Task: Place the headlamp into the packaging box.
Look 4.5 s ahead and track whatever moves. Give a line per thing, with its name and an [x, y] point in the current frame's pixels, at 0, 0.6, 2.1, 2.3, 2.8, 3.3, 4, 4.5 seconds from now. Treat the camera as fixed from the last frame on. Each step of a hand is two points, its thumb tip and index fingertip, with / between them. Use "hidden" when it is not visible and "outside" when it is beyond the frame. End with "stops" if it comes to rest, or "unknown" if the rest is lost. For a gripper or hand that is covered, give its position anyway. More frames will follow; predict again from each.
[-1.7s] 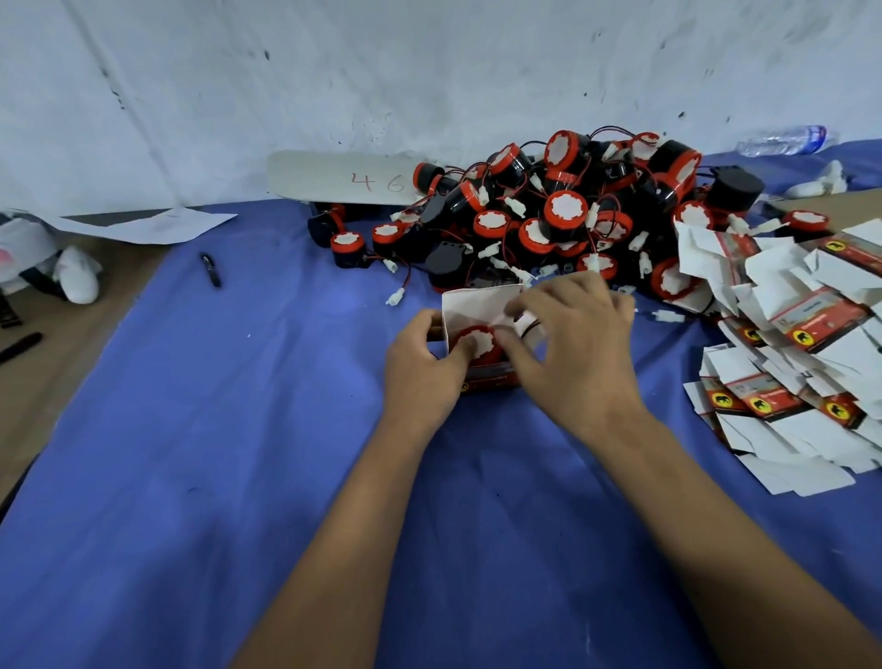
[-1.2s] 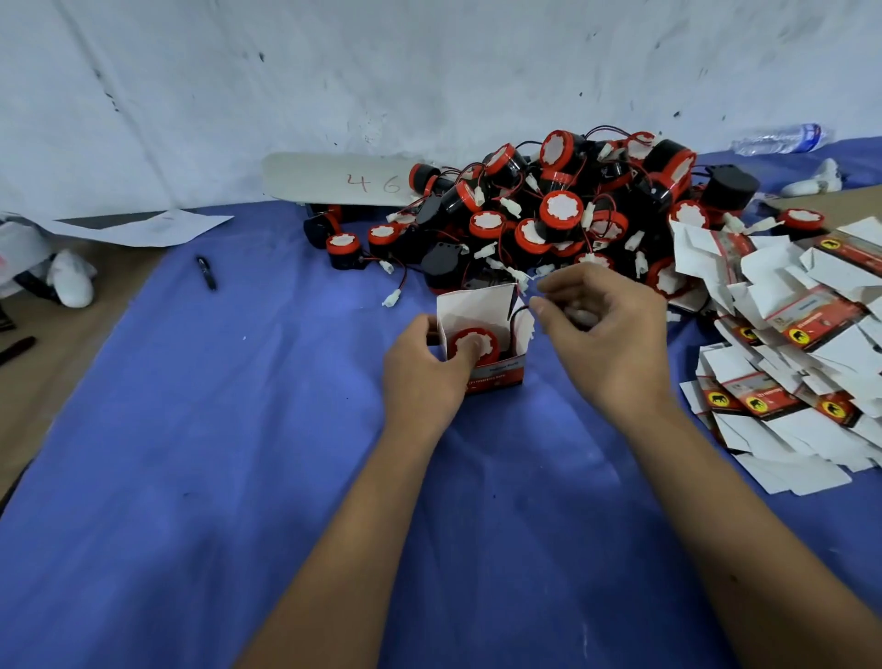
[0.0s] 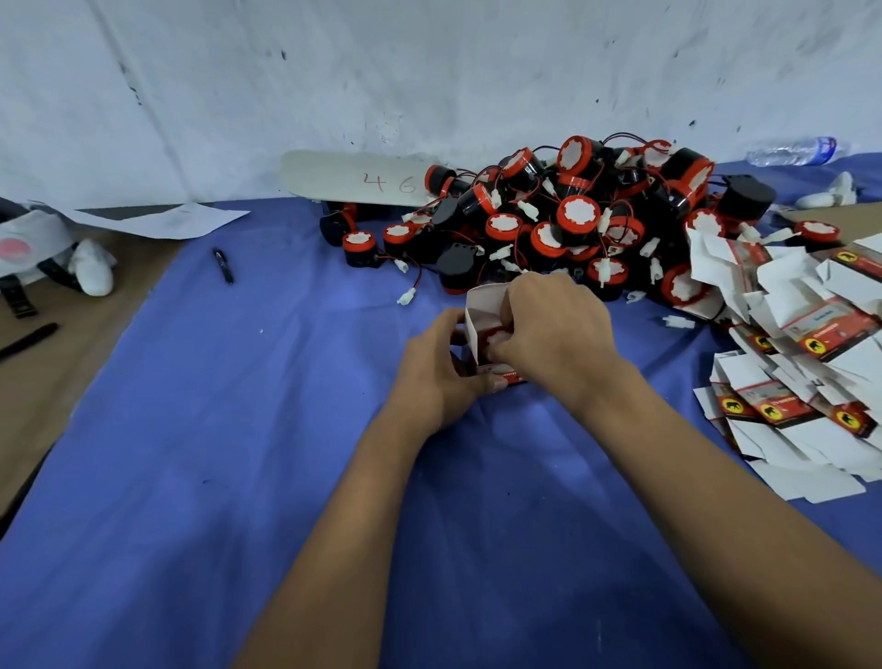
red and white packaging box: [491, 342] [502, 324] [503, 327] [502, 328] [495, 324] [482, 337] stops
left hand: [510, 377]/[487, 322] [507, 355]/[514, 333] [475, 347]/[485, 340] [467, 356]/[480, 336] [456, 352]/[462, 328] [418, 328]/[423, 314] [454, 322]/[472, 329] [463, 320]/[475, 335]
right hand: [495, 336]/[521, 326] [528, 325]/[521, 334] [507, 315]/[484, 318] [509, 332]/[485, 323] [478, 318]/[490, 347] [465, 334]/[460, 339] [478, 357]/[471, 363] [472, 360]/[475, 370]

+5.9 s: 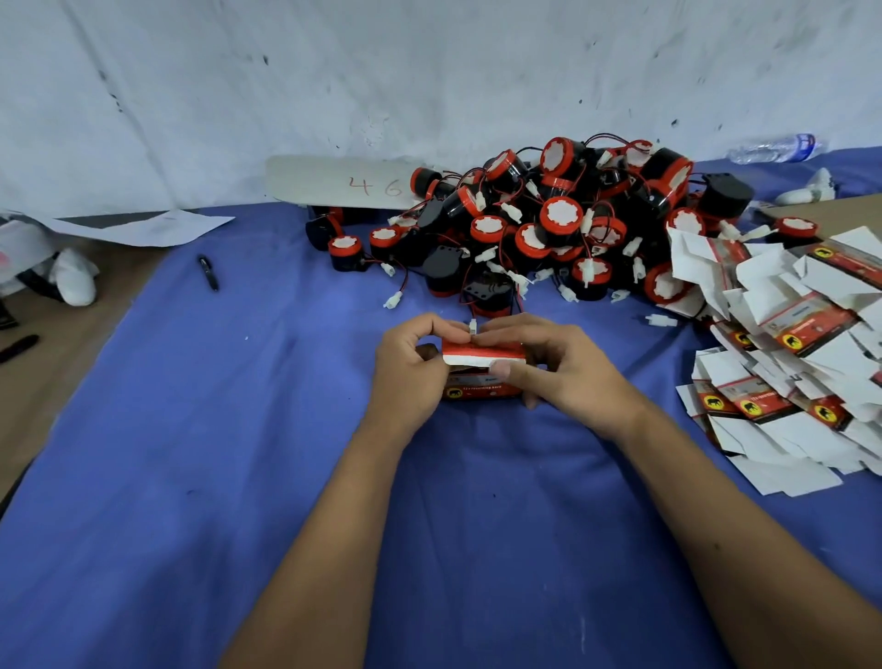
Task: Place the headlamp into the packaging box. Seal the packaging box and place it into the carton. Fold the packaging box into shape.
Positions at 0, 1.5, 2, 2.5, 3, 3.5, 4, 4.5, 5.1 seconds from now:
red and white packaging box: [484, 371] [482, 367] [485, 362] [748, 339] hidden hidden hidden hidden hidden
red and white packaging box: [806, 324] [806, 324] [806, 324] [806, 324] [806, 324] [806, 324] [779, 313] [669, 303] [429, 337]
left hand: [440, 361]/[468, 343] [476, 378]/[475, 364] [455, 380]/[464, 359] [745, 355]/[753, 315] outside outside/[876, 382] [800, 387]/[809, 373] [662, 333]/[666, 320] [418, 311]/[417, 314]
right hand: [497, 363]/[482, 342] [504, 360]/[502, 360] [504, 381]/[505, 363] [752, 355]/[745, 302] unknown

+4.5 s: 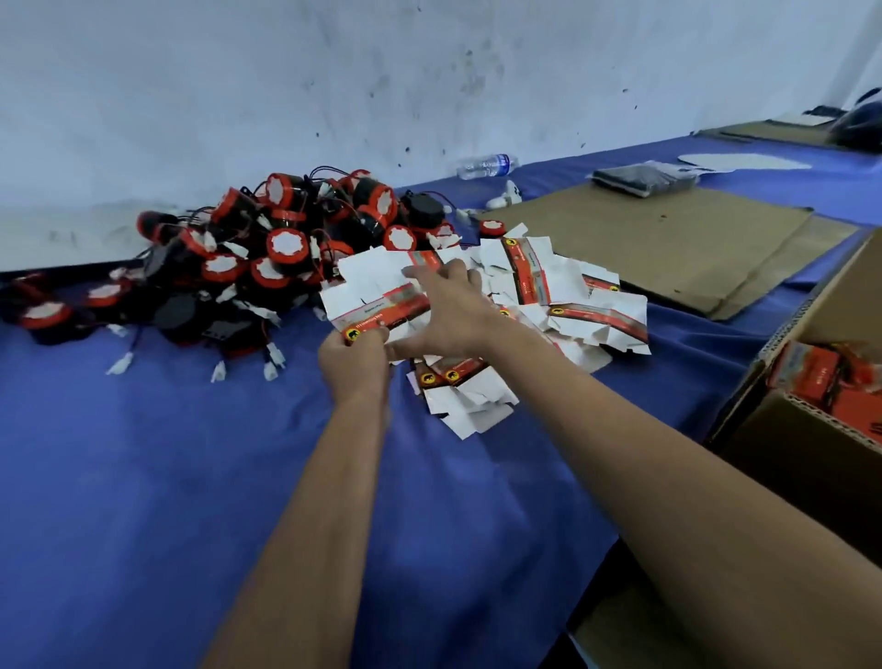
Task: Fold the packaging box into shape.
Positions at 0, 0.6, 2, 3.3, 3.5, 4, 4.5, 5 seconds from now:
red and white packaging box: [383, 309] [144, 398] [207, 367] [168, 387] [172, 392] [120, 393] [164, 394] [190, 397]
left hand: [383, 335]/[380, 324] [109, 376]/[130, 376] [213, 399]/[192, 333] [149, 370]/[141, 344] [127, 370]/[133, 348] [102, 389]/[97, 362] [139, 416]/[134, 364] [153, 426]/[133, 366]
right hand: [385, 351]/[408, 273] [150, 474]/[162, 342] [175, 390]/[206, 333] [176, 422]/[173, 348] [192, 429]/[177, 334] [140, 415]/[160, 405] [199, 390]/[148, 348] [246, 380]/[180, 340]

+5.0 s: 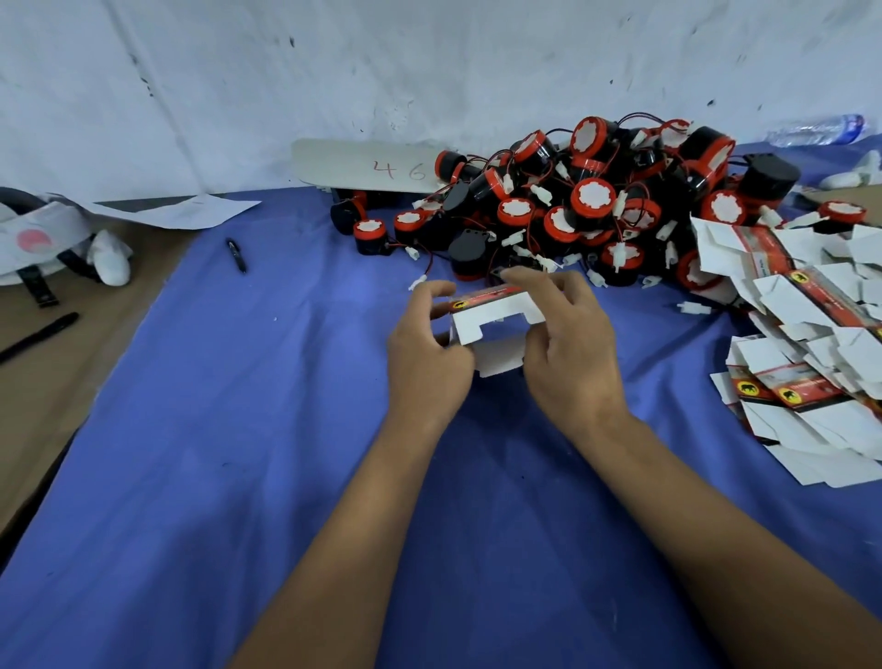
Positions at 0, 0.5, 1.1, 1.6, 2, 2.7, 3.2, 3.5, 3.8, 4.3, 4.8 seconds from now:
red and white packaging box: [493, 328] [483, 326] [463, 321] [481, 310] [487, 323] [499, 323] [510, 326] [509, 323] [506, 331] [494, 329] [499, 317]
left hand: [457, 346]/[460, 287] [440, 340]/[465, 281] [414, 332]/[446, 275] [426, 325]/[462, 308] [434, 330]/[467, 313] [438, 333]/[478, 317] [464, 297]/[482, 268] [506, 315]/[486, 265] [499, 314]/[491, 278] [501, 312]/[475, 285] [465, 286]/[469, 280]
right hand: [548, 327]/[505, 272] [503, 317]/[490, 284] [504, 337]/[491, 290] [537, 311]/[519, 304] [521, 313]/[527, 283] [498, 340]/[514, 286] [507, 322]/[519, 290] [517, 308]/[520, 281] [498, 337]/[507, 275] [500, 341]/[515, 263] [499, 328]/[511, 270]

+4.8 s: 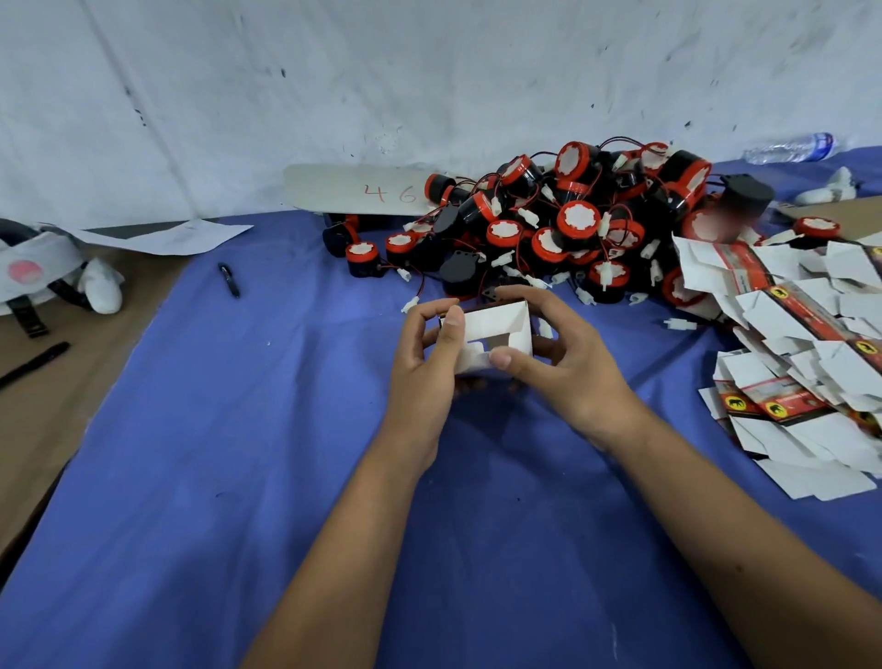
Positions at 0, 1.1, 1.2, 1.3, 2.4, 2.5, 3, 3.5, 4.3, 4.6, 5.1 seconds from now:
red and white packaging box: [491, 339] [493, 343] [503, 350] [505, 350] [497, 352] [508, 358] [509, 360] [515, 358] [532, 370] [533, 372] [500, 358]
left hand: [456, 310]/[460, 304] [472, 322]/[481, 288] [477, 335]/[495, 290] [480, 359]/[495, 289] [526, 394]/[485, 296] [531, 396]/[498, 302] [533, 403]/[496, 305] [527, 385]/[497, 307] [559, 430]/[520, 314] [556, 425]/[527, 316] [534, 389]/[484, 307]
right hand: [491, 351]/[501, 294] [483, 355]/[495, 303] [489, 351]/[498, 307] [494, 349]/[502, 306] [512, 353]/[502, 309] [510, 363]/[497, 315] [509, 366]/[501, 319] [505, 357]/[507, 316] [502, 374]/[495, 318] [503, 378]/[492, 326] [505, 374]/[497, 303]

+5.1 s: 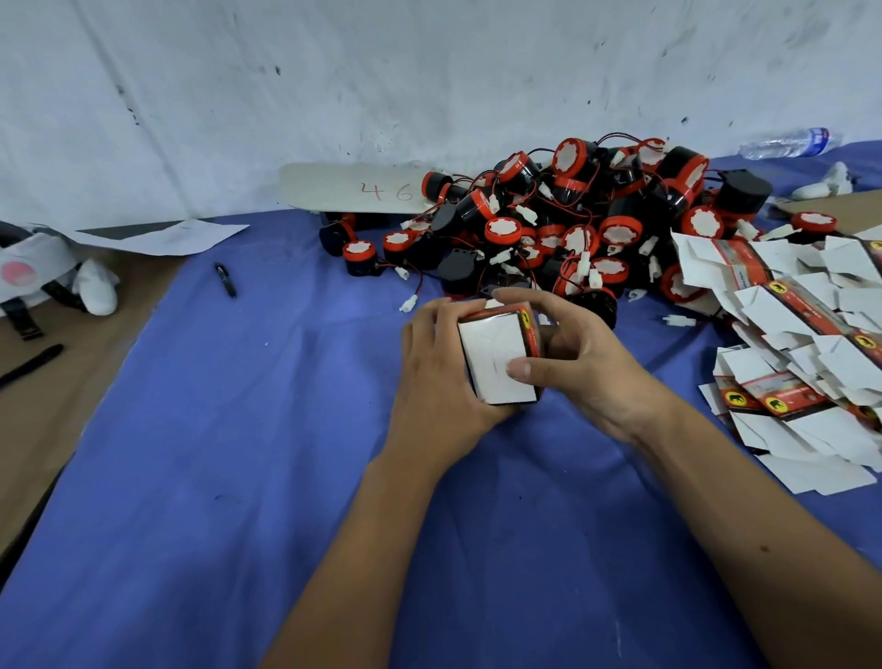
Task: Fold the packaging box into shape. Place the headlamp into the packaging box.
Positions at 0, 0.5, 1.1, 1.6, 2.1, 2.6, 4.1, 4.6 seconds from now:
red and white packaging box: [500, 356] [488, 353] [508, 384] [446, 353] [445, 355] [486, 357] [474, 362] [478, 356]
red and black headlamp: [594, 306] [594, 306] [609, 312] [548, 335] [557, 332] [442, 346] [472, 360] [483, 359]
left hand: [534, 387]/[484, 304] [484, 332]/[486, 321] [486, 317]/[473, 306] [406, 366]/[414, 321] [415, 365]/[423, 319] [472, 371]/[456, 330] [471, 340]/[460, 328] [469, 333]/[463, 333]
right hand: [506, 372]/[497, 301] [495, 398]/[458, 328] [587, 284]/[595, 279] [509, 367]/[508, 344] [546, 359]/[543, 308] [443, 370]/[454, 291] [498, 353]/[500, 337] [493, 331]/[505, 337]

